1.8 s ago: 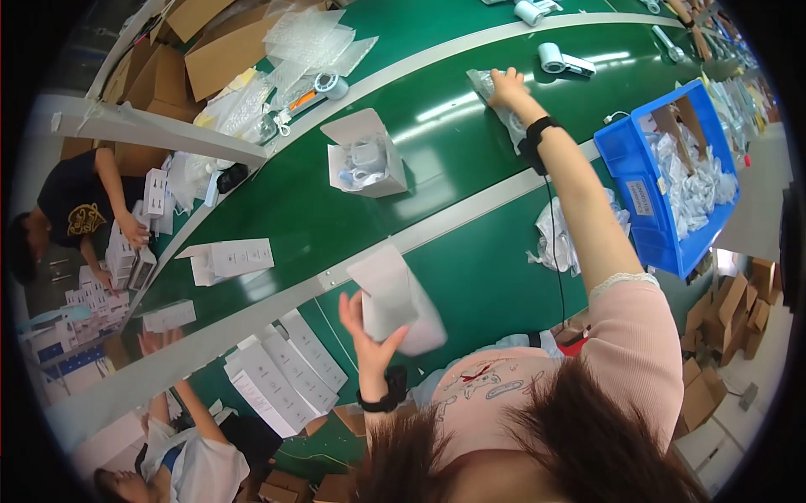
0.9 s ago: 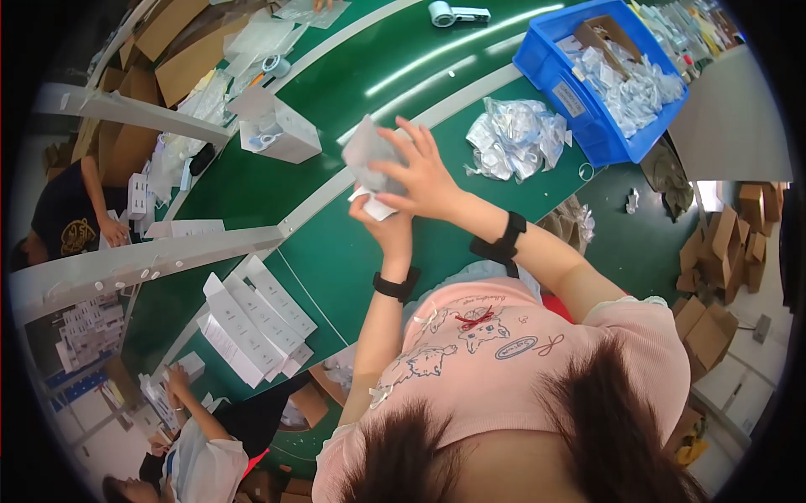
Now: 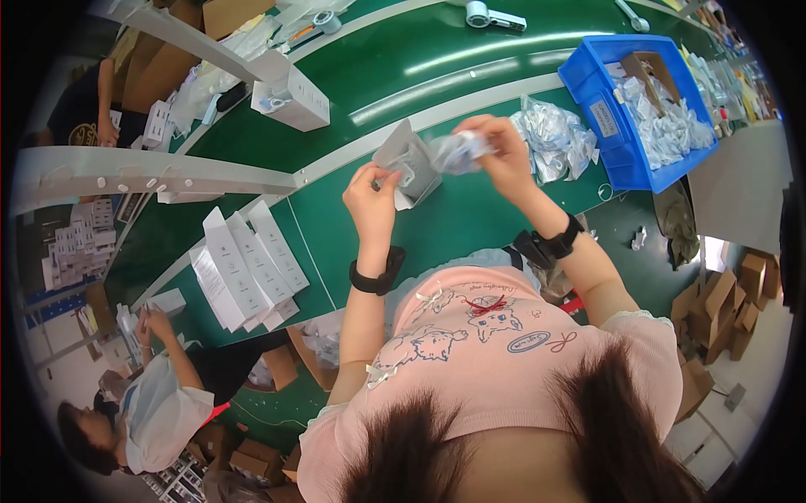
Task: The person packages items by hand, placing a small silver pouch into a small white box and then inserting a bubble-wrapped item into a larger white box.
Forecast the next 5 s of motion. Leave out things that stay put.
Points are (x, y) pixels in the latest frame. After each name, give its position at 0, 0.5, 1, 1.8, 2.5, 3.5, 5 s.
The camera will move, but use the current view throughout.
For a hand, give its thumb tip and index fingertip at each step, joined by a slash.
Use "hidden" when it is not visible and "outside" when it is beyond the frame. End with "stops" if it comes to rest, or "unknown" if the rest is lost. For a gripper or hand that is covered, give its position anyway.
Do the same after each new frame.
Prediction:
white cardboard box: (408, 166) (373, 177) (338, 195) (276, 56) (260, 91) stops
white cardboard box: hidden hidden (274, 248) (274, 248) (349, 228) (393, 216) (405, 154)
bubble-wrapped handheld fan: hidden hidden hidden hidden hidden (494, 33) (420, 140)
small silver pouch: (458, 152) (411, 177) (416, 167) (385, 80) (336, 58) hidden hidden
left hand: (396, 175)/(385, 177) (396, 173)/(387, 174) (396, 177)/(387, 173) (280, 250)/(243, 236) (338, 258)/(307, 221) (404, 195)/(384, 175) (442, 178)/(402, 168)
right hand: (471, 155)/(471, 138) (436, 190)/(434, 184) (432, 201)/(417, 192) (370, 102)/(376, 47) (432, 40)/(430, 11) (458, 164)/(457, 142) (445, 147)/(446, 117)

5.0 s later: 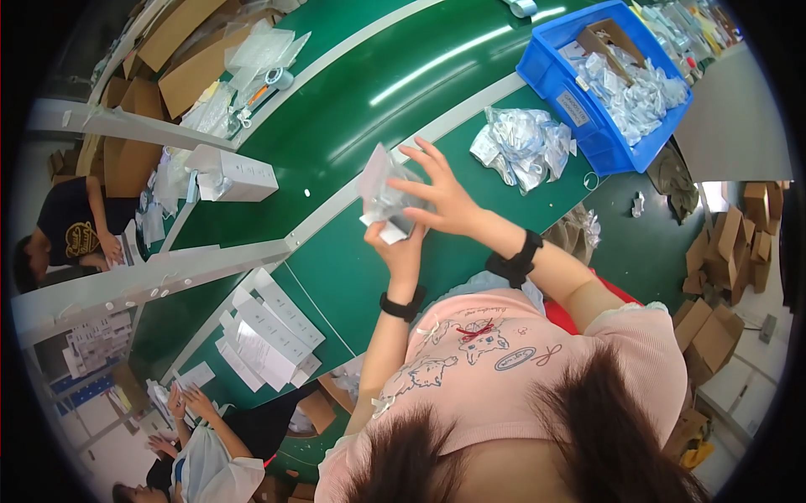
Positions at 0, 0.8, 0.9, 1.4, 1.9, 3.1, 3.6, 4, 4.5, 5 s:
white cardboard box: (387, 195) (396, 219) (395, 222) (383, 225) (386, 227) (322, 141) (259, 115) (248, 144) stops
white cardboard box: (288, 309) (288, 309) (288, 309) (288, 309) (288, 309) (367, 260) (376, 260) (364, 230) (369, 229) (411, 168)
bubble-wrapped handheld fan: (393, 191) (398, 215) (398, 213) hidden hidden hidden hidden hidden hidden hidden
bubble-wrapped handheld fan: hidden hidden hidden hidden hidden (324, 0) (324, 0) (324, 0) (364, 85) (440, 120)
small silver pouch: hidden (506, 139) (494, 141) (360, 289) (354, 258) (290, 134) (248, 113) (235, 127) (235, 127) hidden
left hand: (425, 217)/(384, 218) (400, 233)/(391, 226) (395, 232)/(387, 229) (381, 225)/(376, 221) (329, 263)/(310, 253) (357, 264)/(326, 252) (374, 240)/(355, 225) (374, 235)/(341, 216) (388, 251)/(352, 228) (430, 199)/(400, 176)
right hand: (419, 190)/(411, 163) (517, 133)/(519, 122) (514, 133)/(517, 122) (423, 234)/(413, 234) (438, 240)/(409, 230) (385, 186)/(375, 124) (317, 145)/(316, 95) (415, 158)/(408, 149) (378, 98)/(371, 64) (481, 92)/(492, 80)

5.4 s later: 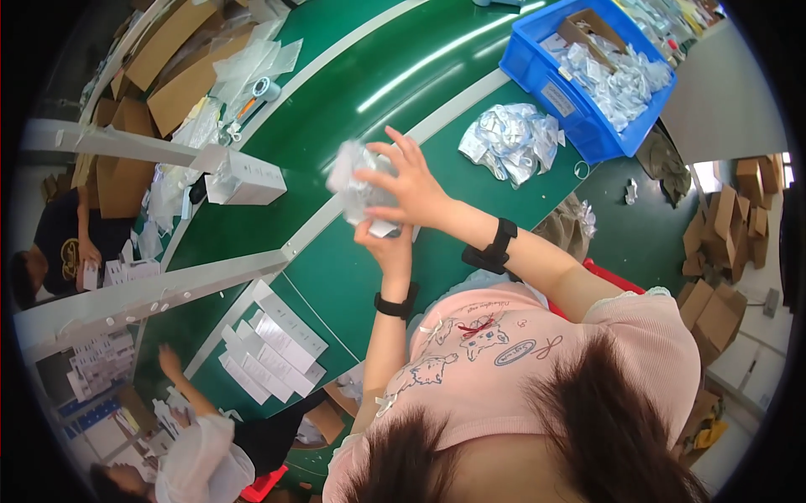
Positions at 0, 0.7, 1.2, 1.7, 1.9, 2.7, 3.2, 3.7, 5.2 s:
white cardboard box: (374, 204) (393, 228) (388, 228) (375, 235) (371, 235) (324, 152) (265, 146) stops
white cardboard box: (291, 321) (291, 321) (291, 321) (291, 321) (291, 321) (356, 292) (367, 293) (358, 237) (363, 209)
bubble-wrapped handheld fan: (363, 180) (406, 224) (387, 241) hidden hidden hidden hidden hidden hidden
bubble-wrapped handheld fan: hidden hidden hidden hidden hidden (311, 7) (311, 7) (311, 7) (346, 95)
small silver pouch: hidden (529, 129) (517, 117) (382, 243) (382, 245) (326, 155) (257, 148) stops
left hand: (411, 213)/(369, 220) (411, 253)/(377, 241) (393, 243)/(383, 235) (372, 236)/(367, 234) (373, 239)/(366, 235) (377, 305)/(340, 294) (350, 276)/(322, 268) (369, 242)/(330, 225) (401, 237)/(357, 222)
right hand: (383, 200)/(376, 169) (530, 139)/(538, 126) (519, 125)/(528, 126) (415, 240)/(396, 238) (417, 245)/(393, 235) (360, 187)/(349, 125) (319, 165)/(314, 112) (391, 256)/(371, 203) (352, 101)/(338, 67)

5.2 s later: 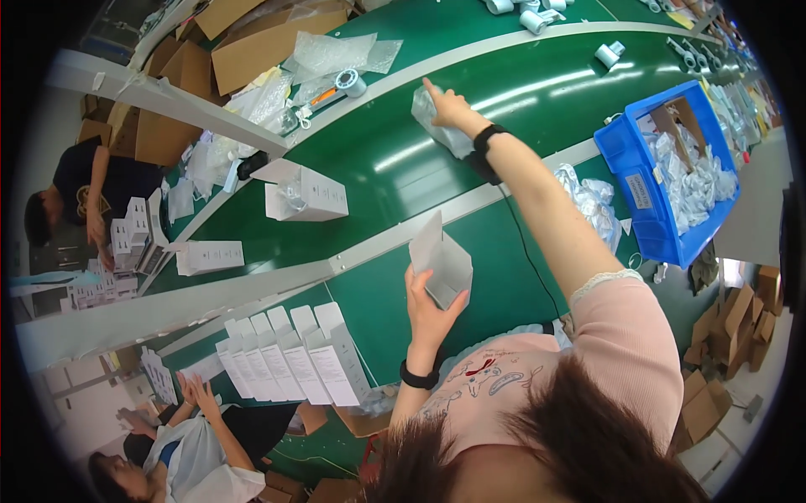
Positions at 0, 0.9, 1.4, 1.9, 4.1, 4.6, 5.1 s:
white cardboard box: (441, 262) (512, 270) (508, 319) (495, 335) (396, 167) (379, 297) (379, 297)
white cardboard box: (344, 353) (344, 353) (344, 353) (344, 353) (418, 309) (401, 267) (460, 246)
bubble-wrapped handheld fan: (442, 122) (538, 266) (525, 331) (491, 323) hidden hidden hidden
bubble-wrapped handheld fan: hidden hidden hidden hidden (460, 28) (460, 28) (444, 108)
small silver pouch: hidden hidden (613, 240) (520, 384) (398, 163) (352, 152) (352, 152)
left hand: (464, 292)/(428, 269) (500, 262)/(458, 251) (485, 315)/(462, 292) (457, 287)/(449, 286) (424, 313)/(403, 291) (422, 298)/(367, 265) (468, 281)/(452, 246)
right hand: (438, 124)/(432, 83) (491, 247)/(506, 219) (602, 223)/(609, 207) (501, 316)/(491, 309) (424, 193)/(422, 158) (453, 163)/(450, 140) (437, 101)/(454, 68)

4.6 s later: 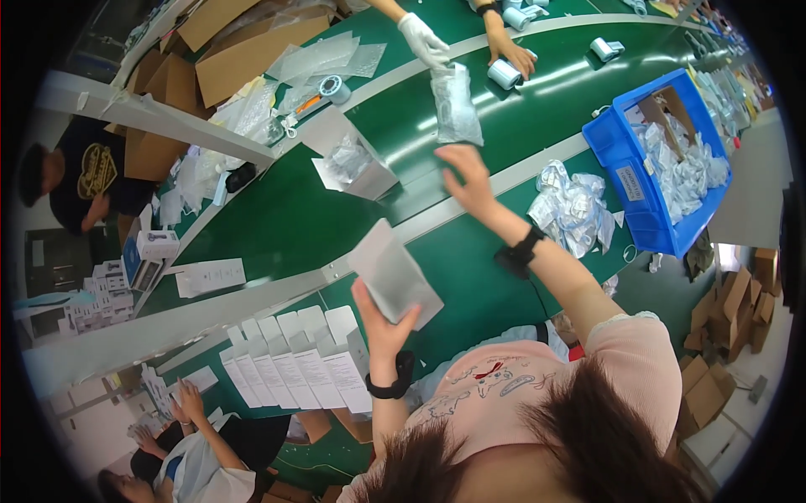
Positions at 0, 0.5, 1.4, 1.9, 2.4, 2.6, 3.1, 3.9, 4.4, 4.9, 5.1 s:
white cardboard box: (397, 274) (455, 245) (497, 303) (501, 331) (498, 292) (492, 295) (492, 301) (498, 335) (481, 319) (468, 302) (420, 233)
white cardboard box: (351, 358) (351, 358) (351, 358) (351, 358) (351, 358) (351, 358) (351, 358) (351, 358) (351, 358) (353, 354) (394, 331)
bubble-wrapped handheld fan: (456, 106) (435, 112) (523, 249) (487, 307) (450, 296) (443, 302) (449, 305) (487, 309) hidden hidden hidden
small silver pouch: hidden hidden hidden hidden (590, 251) (593, 255) (586, 275) (557, 337) (488, 346) (478, 315) (427, 248)
left hand: (419, 305)/(362, 274) (465, 286)/(447, 252) (492, 277)/(445, 252) (503, 298)/(483, 266) (481, 305)/(461, 279) (476, 308)/(452, 285) (477, 308)/(456, 286) (479, 308)/(475, 299) (458, 289)/(452, 285) (366, 352)/(338, 329) (414, 338)/(386, 307)
right hand: (445, 166)/(441, 144) (427, 103)/(443, 69) (554, 242)/(562, 183) (511, 316)/(493, 316) (591, 225)/(598, 211) (595, 225)/(599, 212) (523, 282)/(500, 277) (552, 263)/(548, 250) (490, 318)/(479, 309) (479, 307)/(479, 240) (435, 254)/(431, 179)

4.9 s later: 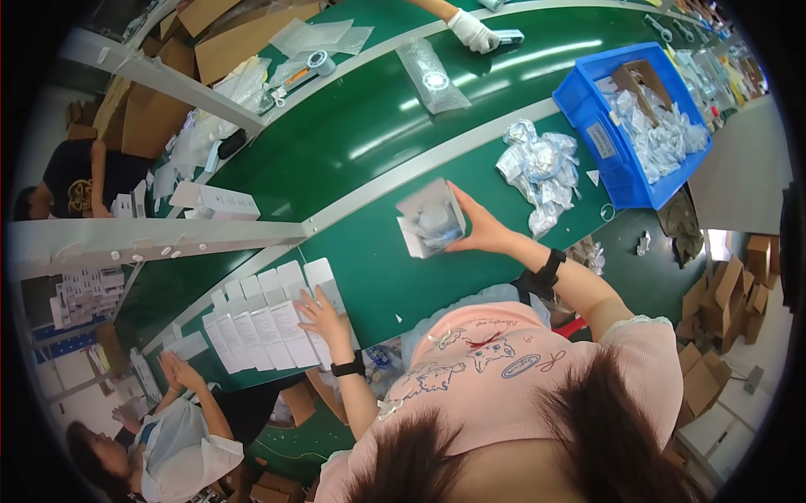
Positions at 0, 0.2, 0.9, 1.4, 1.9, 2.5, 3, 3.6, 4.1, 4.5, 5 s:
white cardboard box: (431, 219) (385, 157) (237, 175) stops
white cardboard box: (330, 308) (370, 280) (385, 229) (433, 191) (432, 198) (450, 206) (448, 212) (440, 208) (446, 217) (398, 143) (316, 119)
white cardboard box: (298, 317) (298, 317) (298, 317) (298, 317) (298, 317) (298, 317) (298, 317) (298, 317) (298, 317) (341, 285) (405, 269)
bubble-wrapped handheld fan: (432, 77) (432, 77) (401, 89) (493, 105) (483, 160) (484, 204) (468, 219) hidden hidden hidden hidden
small silver pouch: (437, 223) (389, 162) (308, 103) (308, 103) hidden hidden hidden hidden hidden hidden hidden
small silver pouch: hidden hidden hidden hidden (561, 219) (551, 215) (543, 204) (448, 216) (447, 219) (398, 146) (314, 119)
left hand: (345, 310)/(317, 284) (391, 293)/(363, 258) (394, 244)/(365, 217) (449, 215)/(416, 192) (456, 211)/(417, 202) (463, 238)/(425, 229) (446, 229)/(434, 223) (432, 218)/(423, 216) (339, 281)/(296, 268) (361, 300)/(328, 271) (413, 275)/(380, 244)
right hand: (451, 248)/(447, 180) (406, 195)/(403, 129) (392, 94)/(393, 58) (497, 99)/(498, 65) (463, 176)/(489, 150) (537, 221)/(535, 201) (535, 216)/(540, 206) (456, 244)/(454, 228) (462, 243)/(461, 182) (412, 179)/(412, 122) (338, 149)/(336, 101)

